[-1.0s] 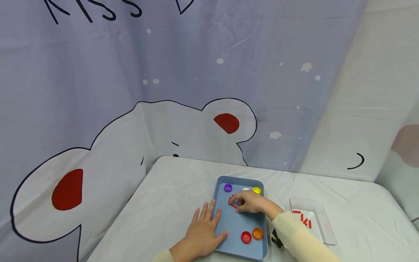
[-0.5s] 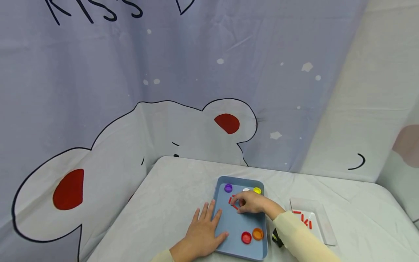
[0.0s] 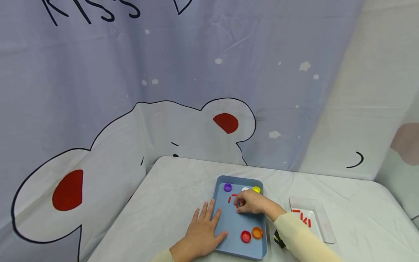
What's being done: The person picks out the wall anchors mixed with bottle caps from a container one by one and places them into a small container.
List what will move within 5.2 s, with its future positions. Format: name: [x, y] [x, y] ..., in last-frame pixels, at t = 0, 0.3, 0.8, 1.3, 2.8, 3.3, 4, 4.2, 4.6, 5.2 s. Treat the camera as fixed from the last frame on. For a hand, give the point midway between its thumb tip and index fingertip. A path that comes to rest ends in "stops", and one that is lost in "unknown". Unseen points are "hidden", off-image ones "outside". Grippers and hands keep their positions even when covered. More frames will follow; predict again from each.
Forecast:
red wall anchor: [236, 205] [236, 205] [242, 202] [254, 201] [299, 200] [308, 201] [312, 207] hidden hidden hidden
right hand: [233, 207] [233, 206] [238, 203] [249, 203] [295, 201] [304, 201] [309, 200] [307, 199] [293, 196] [264, 193]

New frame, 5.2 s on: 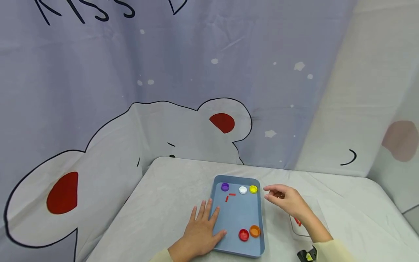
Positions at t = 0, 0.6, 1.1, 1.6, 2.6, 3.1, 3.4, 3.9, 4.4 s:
right hand: [261, 192] [239, 191] [231, 194] [227, 198] [224, 200] [225, 200] stops

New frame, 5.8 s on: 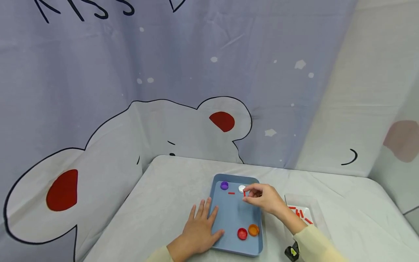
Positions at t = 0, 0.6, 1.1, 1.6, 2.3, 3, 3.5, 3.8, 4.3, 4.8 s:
red wall anchor: [244, 194] [258, 197] [269, 200] [285, 197] [305, 199] hidden hidden hidden hidden hidden
right hand: [241, 195] [254, 197] [265, 199] [281, 197] [301, 198] [301, 195] [286, 191] [276, 189] [262, 187] [249, 186]

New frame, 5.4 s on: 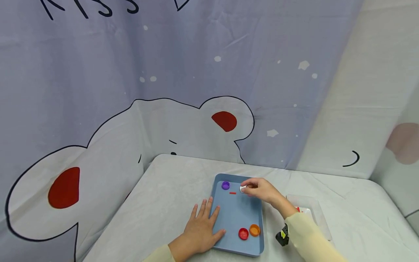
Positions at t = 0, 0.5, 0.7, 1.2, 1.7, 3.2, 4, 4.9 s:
right hand: [239, 187] [234, 191] [232, 192] [232, 195] [234, 197] [232, 196] [231, 197] [236, 195]

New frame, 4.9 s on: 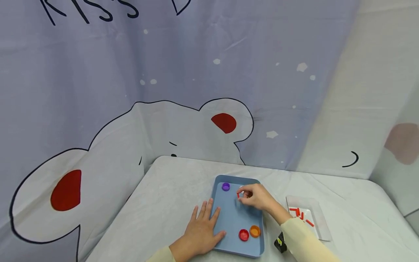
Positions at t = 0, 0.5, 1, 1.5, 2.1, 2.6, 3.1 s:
red wall anchor: [238, 196] [245, 199] [256, 199] [275, 199] [296, 203] [311, 211] [316, 208]
right hand: [236, 196] [243, 200] [254, 199] [272, 199] [292, 203] [306, 210] [312, 207]

